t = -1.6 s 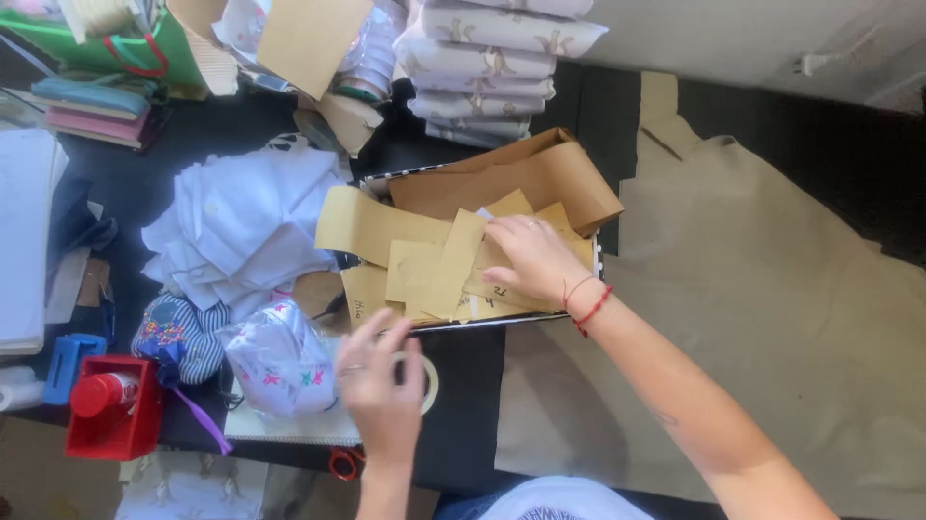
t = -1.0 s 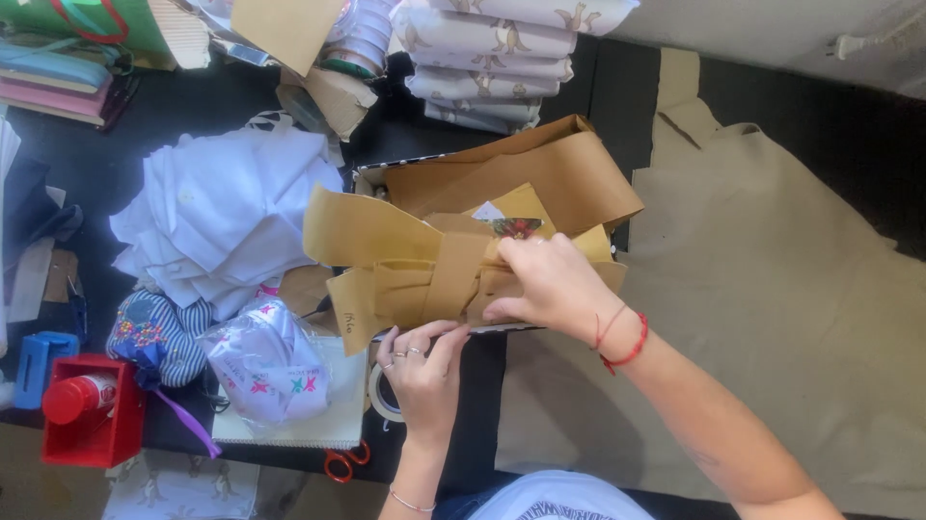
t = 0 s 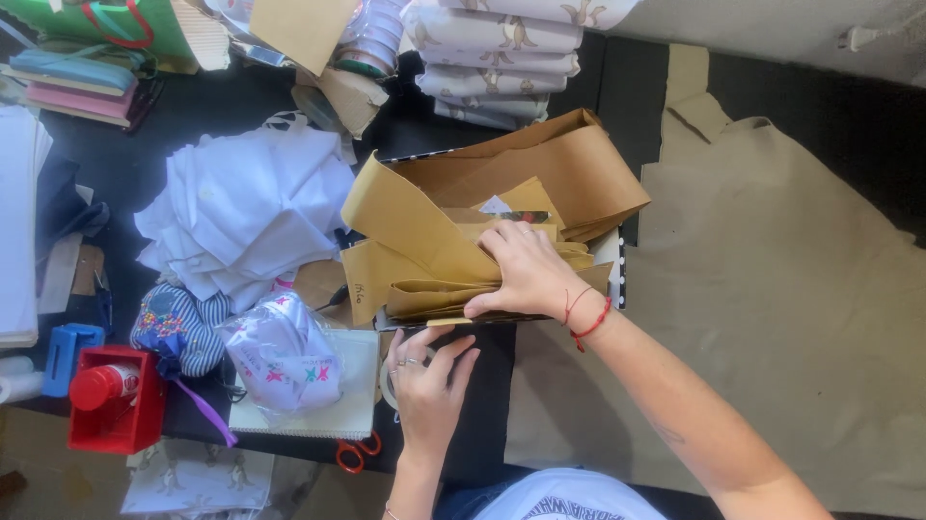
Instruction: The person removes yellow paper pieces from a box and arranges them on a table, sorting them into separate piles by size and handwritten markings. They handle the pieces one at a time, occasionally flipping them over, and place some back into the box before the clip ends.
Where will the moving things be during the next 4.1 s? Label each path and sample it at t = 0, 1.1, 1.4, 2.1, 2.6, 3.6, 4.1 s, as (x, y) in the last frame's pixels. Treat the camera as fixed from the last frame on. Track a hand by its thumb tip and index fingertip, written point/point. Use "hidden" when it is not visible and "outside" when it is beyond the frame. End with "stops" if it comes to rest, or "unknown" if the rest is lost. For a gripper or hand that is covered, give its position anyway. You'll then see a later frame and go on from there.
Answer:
yellow strip marked Cuello 2XL: hidden hidden hidden hidden (534, 270) (746, 419) (783, 469)
plain short yellow strip: hidden (446, 287) (452, 274) (468, 246) (694, 209) (710, 356) (710, 356)
small yellow piece marked T2: hidden hidden hidden (508, 269) (699, 344) (691, 412) (691, 412)
long curled yellow band marked Hilo: (368, 282) (366, 296) (367, 293) (553, 186) (702, 101) (686, 253) (686, 253)
long plain curled yellow band: (405, 220) (387, 231) (391, 226) (376, 181) (844, 116) (737, 286) (737, 286)
left hand: (471, 347)/(467, 338) (466, 342)/(455, 324) (486, 336)/(450, 326) (465, 322)/(450, 320) (492, 354)/(497, 345) (756, 441)/(744, 396) (791, 454)/(779, 434)
right hand: (465, 317)/(487, 255) (496, 336)/(457, 269) (507, 320)/(468, 250) (514, 267)/(504, 222) (735, 311)/(768, 250) (810, 462)/(795, 434) (816, 434)/(808, 424)

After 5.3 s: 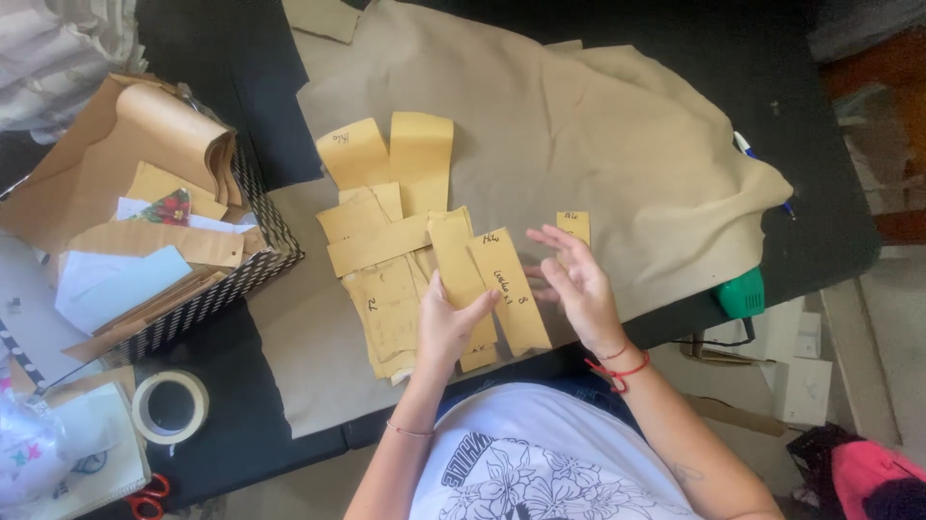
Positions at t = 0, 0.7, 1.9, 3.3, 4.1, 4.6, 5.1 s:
yellow strip marked Cuello 2XL: (574, 235) (581, 248) (622, 235) stops
yellow strip marked Cuello 8: (509, 292) (499, 298) (499, 290) (581, 246) (537, 244) stops
yellow strip marked Cuello 12: (457, 267) (451, 274) (420, 307) (472, 256) (472, 256) (472, 256) hidden
plain short yellow strip: hidden hidden hidden (458, 290) (508, 290) (521, 322) hidden
short yellow strip with faint writing: hidden hidden hidden hidden (457, 310) (489, 297) (496, 314)
plain short yellow strip: (379, 246) (379, 246) (379, 246) (379, 246) (379, 246) (379, 246) (444, 260)
left hand: (502, 296)/(470, 271) (486, 297)/(459, 273) (418, 283)/(421, 272) (448, 292)/(443, 276) (458, 294)/(457, 272) (426, 279)/(423, 259) (409, 264)/(409, 262)
right hand: (541, 262)/(541, 227) (577, 262)/(602, 226) (531, 288)/(517, 292) (618, 257)/(598, 263) (518, 279)/(509, 286) (502, 294)/(508, 264) (508, 250)/(486, 247)

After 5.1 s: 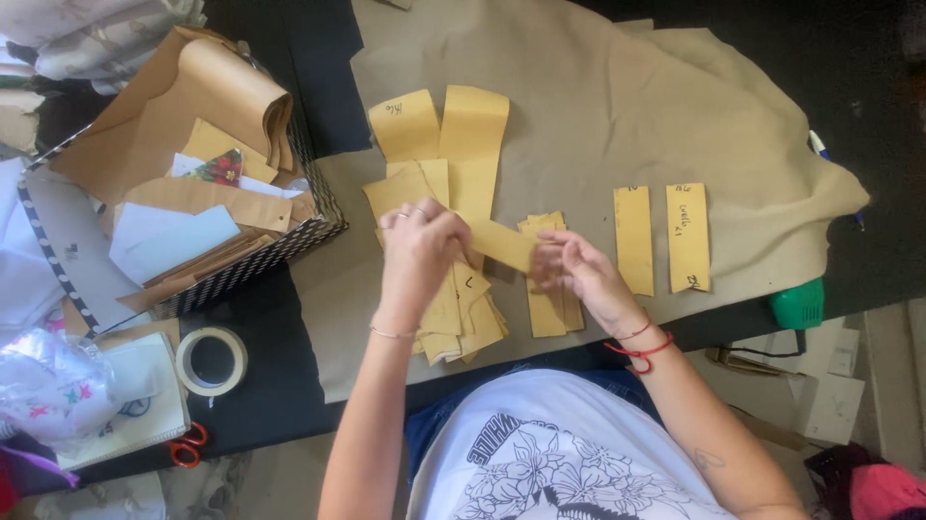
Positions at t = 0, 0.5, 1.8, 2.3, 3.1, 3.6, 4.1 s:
yellow strip marked Cuello 2XL: (687, 237) (687, 237) (687, 237) (687, 237) (687, 237) (741, 215) (731, 235)
plain short yellow strip: (499, 243) (542, 277) (558, 273) stops
small yellow piece marked T2: (411, 289) (404, 296) (632, 250) stops
yellow strip marked Cuello 4: hidden hidden (399, 295) (449, 275) (680, 253) (686, 245) (687, 246)
yellow strip marked Cuello 6: hidden hidden hidden (406, 279) (413, 293) (420, 293) (438, 284)
yellow strip marked Cuello 14: hidden hidden hidden (396, 238) (396, 238) (414, 232) (432, 208)
left hand: (461, 243)/(461, 241) (429, 302)/(367, 271) (411, 311)/(369, 296) (460, 304)/(438, 316) (430, 315)/(378, 283) (423, 307)/(391, 300) (428, 298)/(426, 288)
right hand: (568, 238)/(540, 233) (551, 287)/(569, 232) (536, 285)/(532, 256) (516, 314)/(510, 270) (695, 240)/(698, 241) (699, 238)/(704, 233) (568, 261)/(565, 250)

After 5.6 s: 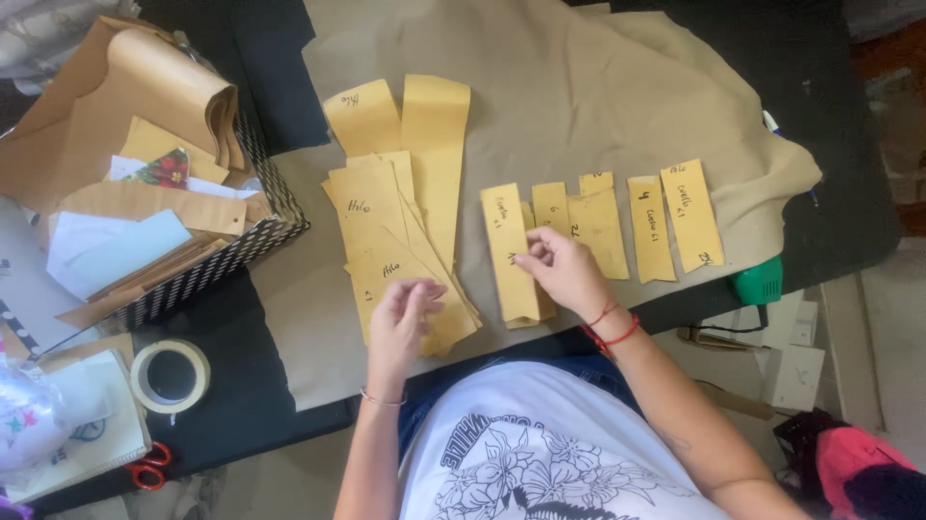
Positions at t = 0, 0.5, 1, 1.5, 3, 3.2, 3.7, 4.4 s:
yellow strip marked Cuello 14: (509, 253) (513, 253) (500, 287) (510, 281) stops
small yellow piece marked Puño L: (405, 274) (400, 283) (392, 281) (396, 294) (533, 145) stops
long yellow band marked L: (369, 220) (369, 220) (369, 220) (369, 220) (451, 228) (528, 117) (564, 89) (564, 89)
long yellow band marked T2: hidden hidden hidden hidden (375, 203) (375, 203) (381, 249) (595, 189)
left hand: (422, 284)/(433, 281) (381, 294)/(343, 278) (389, 290)/(347, 272) (341, 288)/(343, 282) (412, 276)/(406, 264) (386, 252)/(386, 239) (391, 277)/(353, 264) (419, 278)/(408, 253)
right hand: (520, 261)/(524, 241) (530, 264)/(539, 225) (519, 296)/(523, 260) (552, 261)/(566, 226) (449, 260)/(460, 249) (524, 155)/(545, 128) (455, 254)/(449, 236) (609, 207)/(618, 188)

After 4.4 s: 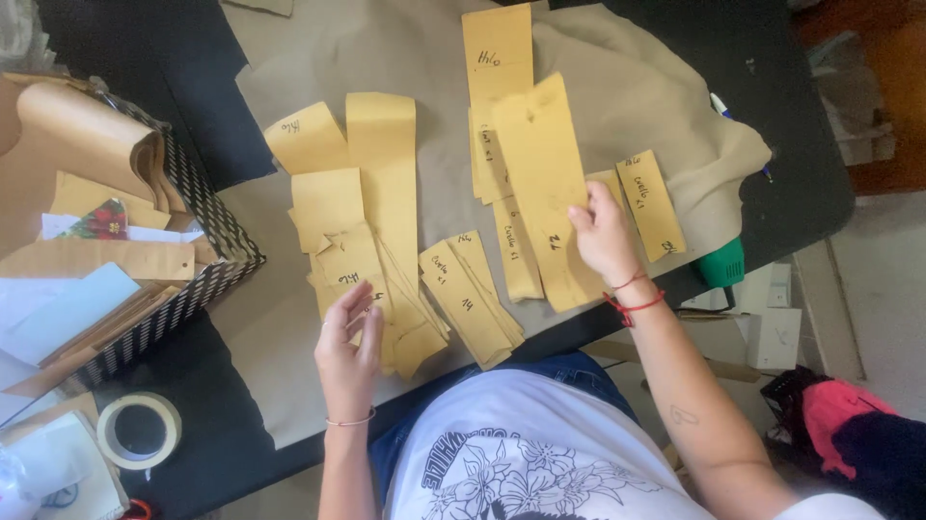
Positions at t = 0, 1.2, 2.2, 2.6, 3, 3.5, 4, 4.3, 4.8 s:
long yellow band marked T2: (550, 195) (610, 57) (615, 82) stops
small yellow piece marked Puño 4: (352, 274) (349, 293) (445, 241) (671, 141) (660, 211) (605, 237) (587, 238) stops
curled yellow band marked 12: (328, 202) (328, 202) (361, 293) (319, 298) (354, 284) (359, 297) (396, 289) (420, 287) (563, 203)
left hand: (376, 311)/(363, 287) (384, 316)/(298, 293) (355, 305)/(349, 294) (320, 314)/(296, 295) (347, 305)/(327, 282) (353, 311)/(328, 289) (395, 319)/(359, 273) (409, 333)/(366, 287) (360, 329)/(363, 312)
right hand: (565, 213)/(571, 193) (588, 97)/(606, 56) (442, 230)/(446, 223) (670, 143)/(690, 135) (668, 209)/(675, 194) (605, 236)/(629, 211) (492, 257)/(501, 227) (435, 268)/(443, 245) (525, 221)/(515, 202)

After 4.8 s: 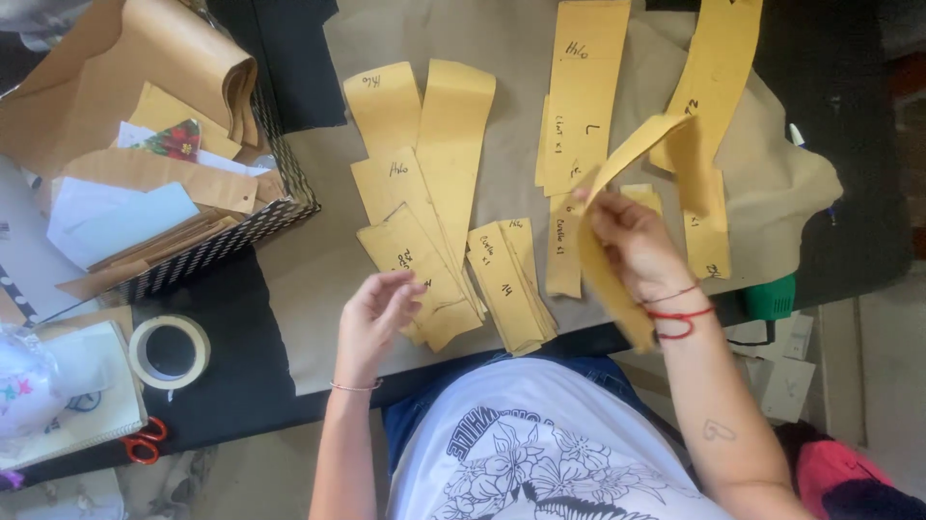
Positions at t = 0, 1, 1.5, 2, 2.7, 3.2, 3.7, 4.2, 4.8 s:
curled yellow band marked 12: (629, 202) (523, 244) (519, 231) (325, 323) stops
small yellow piece marked Puño 6: (412, 260) (412, 260) (412, 260) (416, 265) (452, 262) (446, 260) (554, 258) (561, 251) (561, 251)
small yellow paper piece: hidden hidden hidden hidden (453, 321) (453, 321) (433, 260) (305, 292) (327, 334)
long yellow band marked 2XL: (391, 185) (391, 185) (391, 185) (391, 185) (398, 210) (433, 180) (433, 180) (433, 180) (431, 232)
left hand: (408, 289)/(412, 274) (533, 295)/(483, 255) (529, 270)/(512, 247) (314, 325)/(265, 301) (426, 290)/(378, 253) (443, 283)/(421, 267) (454, 306)/(398, 257) (297, 374)/(294, 322) (424, 297)/(390, 265)
right hand: (590, 212)/(582, 193) (534, 254)/(536, 229) (519, 262)/(529, 250) (438, 287)/(448, 249) (486, 279)/(484, 271) (470, 270)/(474, 257) (566, 268)/(579, 244) (506, 262)/(499, 257) (473, 284)/(461, 257)

